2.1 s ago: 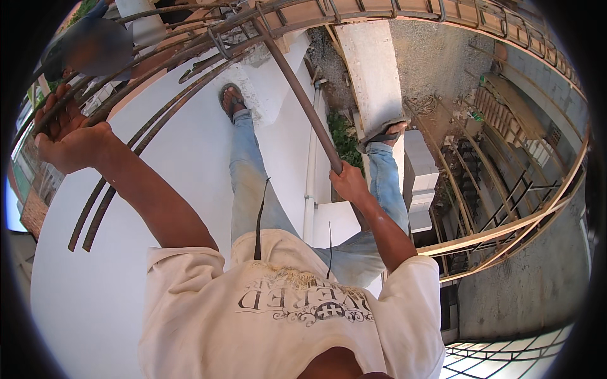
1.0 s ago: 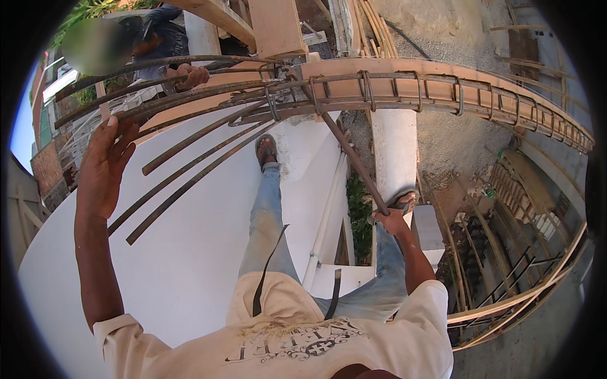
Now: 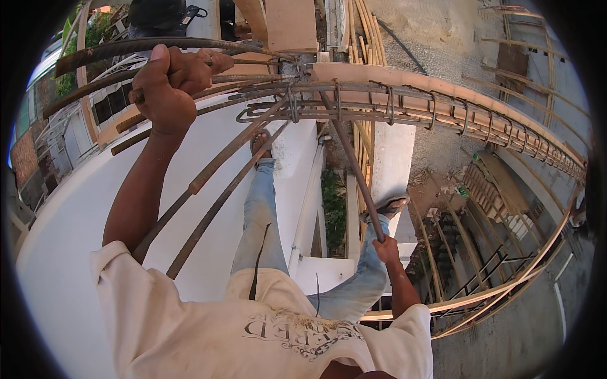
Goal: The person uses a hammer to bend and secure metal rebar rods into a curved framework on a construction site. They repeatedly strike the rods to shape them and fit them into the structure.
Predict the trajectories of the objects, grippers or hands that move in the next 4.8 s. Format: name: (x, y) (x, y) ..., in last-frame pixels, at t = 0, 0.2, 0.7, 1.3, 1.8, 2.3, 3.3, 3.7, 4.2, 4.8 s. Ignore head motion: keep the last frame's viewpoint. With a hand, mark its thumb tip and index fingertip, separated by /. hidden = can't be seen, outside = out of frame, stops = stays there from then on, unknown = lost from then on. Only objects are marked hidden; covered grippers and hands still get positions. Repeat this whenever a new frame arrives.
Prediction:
long rusty metal pipe (rebar bending lever): (355, 168) (356, 166) (356, 178) (364, 200) (338, 193) (352, 187) (319, 189) (321, 186) (340, 191) (339, 212)
left hand: (158, 47)/(169, 83) (153, 53)/(165, 89) (144, 54)/(157, 86) (188, 56)/(208, 87) (159, 39)/(168, 59) (112, 144)/(142, 117) (238, 121)/(232, 122) (244, 117)/(241, 115) (243, 116)/(238, 116) (247, 119)/(244, 109)
right hand: (375, 241)/(378, 238) (379, 234)/(382, 231) (372, 239)/(374, 238) (373, 287)/(378, 284) (343, 267)/(346, 266) (369, 255)/(373, 254) (324, 258)/(328, 259) (327, 250)/(331, 250) (349, 249)/(351, 250) (335, 301)/(342, 299)

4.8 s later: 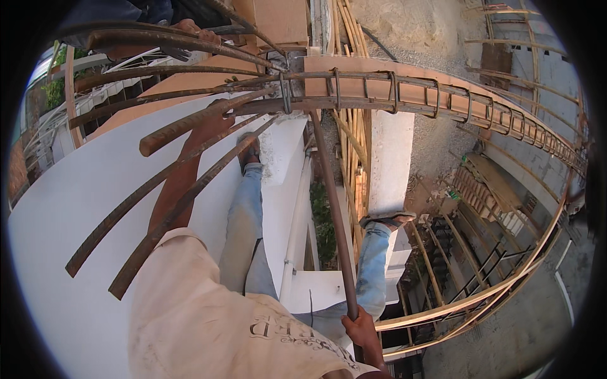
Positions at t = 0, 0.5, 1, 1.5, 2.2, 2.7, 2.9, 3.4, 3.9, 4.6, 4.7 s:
long rusty metal pipe (rebar bending lever): (338, 218) (360, 256) (355, 254) (307, 227) (325, 231) (334, 219) (342, 208) (340, 203) (332, 193) (300, 177) (301, 174)
left hand: (233, 116)/(230, 106) (113, 82)/(137, 69) (123, 65)/(149, 79) (163, 105)/(172, 106) (320, 159)/(323, 178) (315, 160)/(324, 175) (318, 158)/(332, 171) (317, 155)/(334, 170) (306, 142)/(323, 158) (308, 143)/(305, 148) (308, 142)/(306, 147)
right hand: (341, 317)/(348, 315) (334, 336)/(338, 336) (356, 356)/(364, 348) (318, 331)/(324, 331) (323, 300)/(325, 298) (347, 300)/(352, 302) (365, 295)/(372, 297) (363, 293)/(373, 293) (349, 275)/(357, 272) (308, 234)/(308, 237) (309, 232)/(308, 235)

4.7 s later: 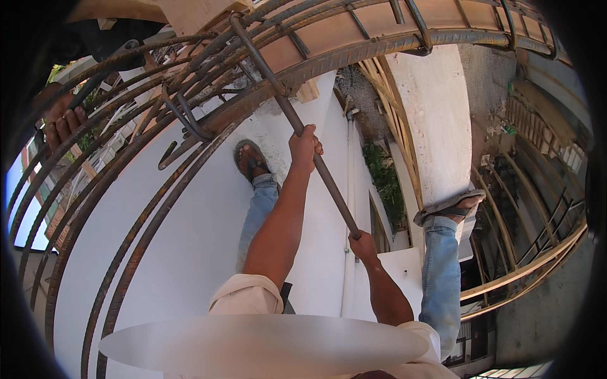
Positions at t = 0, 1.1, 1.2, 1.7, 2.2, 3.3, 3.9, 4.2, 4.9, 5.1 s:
long rusty metal pipe (rebar bending lever): (322, 171) (329, 189) (332, 192) (339, 194) (346, 203) (346, 193) (365, 209) (356, 208) (314, 232) (310, 259)
left hand: (315, 129)/(314, 136) (283, 160)/(284, 161) (213, 204)/(224, 200) unknown
right hand: (353, 237)/(354, 239) (348, 287)/(357, 293) (350, 282)/(358, 288) (355, 281)/(360, 287) (360, 290)/(363, 297) (365, 286)/(369, 283) (372, 298)/(377, 301) (366, 305)/(372, 309) (318, 311)/(330, 317) (321, 321)/(325, 328)

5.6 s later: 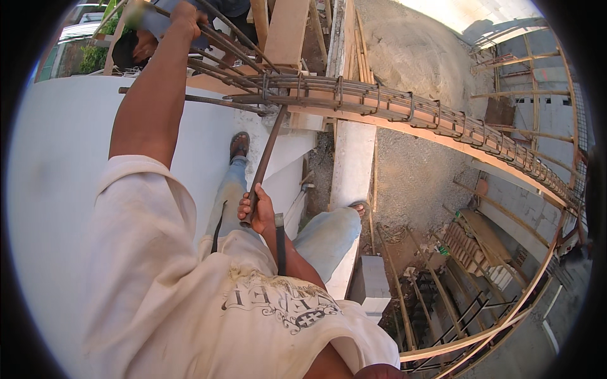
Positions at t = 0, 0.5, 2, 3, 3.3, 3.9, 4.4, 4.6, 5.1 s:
long rusty metal pipe (rebar bending lever): (265, 161) (264, 169) (278, 183) (256, 170) (260, 172) (293, 189) (298, 190) (277, 195) (269, 174)
left hand: (193, 10)/(191, 12) (186, 19)/(191, 27) (234, 62)/(230, 55) (270, 149)/(267, 165) (275, 150)/(273, 164) (297, 154)/(294, 164) (292, 158)/(291, 163) (283, 158)/(280, 163) (277, 150)/(275, 154)
right hand: (259, 183)/(248, 196) (257, 189)/(249, 203) (263, 223)/(267, 228) (242, 195)/(234, 203) (244, 200)/(240, 212) (292, 281)/(299, 282) (312, 240)/(319, 250) (270, 242)/(277, 253) (265, 222)/(267, 228)

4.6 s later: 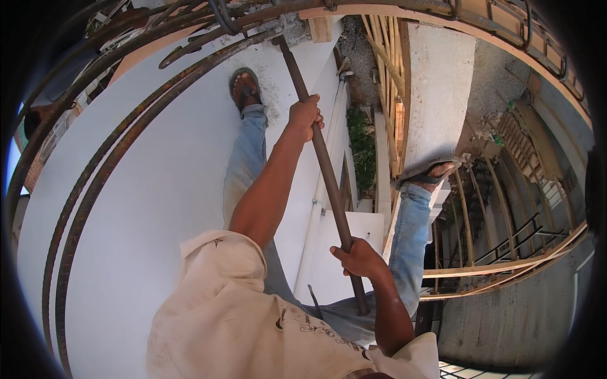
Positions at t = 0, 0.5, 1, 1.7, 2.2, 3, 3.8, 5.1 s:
long rusty metal pipe (rebar bending lever): (327, 171) (302, 115) (317, 98) (322, 114) (318, 127) (315, 124) (307, 118) (287, 135)
left hand: (318, 96)/(316, 105) (303, 80)/(301, 87) (308, 60)/(306, 65) (305, 62)/(304, 68) (302, 65)/(299, 70) (303, 65)/(300, 70) (301, 64)/(297, 72) (290, 95)/(287, 101)
right hand: (333, 249)/(345, 258) (315, 178)/(320, 182) (339, 148)/(343, 150) (349, 177)/(356, 178) (340, 207)/(346, 210) (343, 207)/(346, 207) (330, 198)/(335, 202) (299, 216)/(302, 223)

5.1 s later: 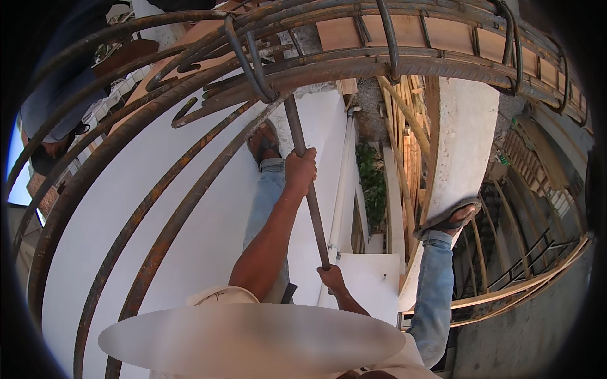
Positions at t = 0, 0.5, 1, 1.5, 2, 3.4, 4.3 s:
long rusty metal pipe (rebar bending lever): (309, 189) (325, 183) (326, 197) (340, 205) (355, 216) (342, 198) (353, 199)
left hand: (314, 150)/(311, 156) (318, 127)/(315, 133) (288, 141)/(288, 146) unknown
right hand: (320, 269)/(324, 275) (347, 269)/(351, 269) (340, 292)/(346, 297) (350, 297)/(355, 301) (357, 299)/(360, 303) (359, 283)/(366, 285) (366, 283)/(368, 280)

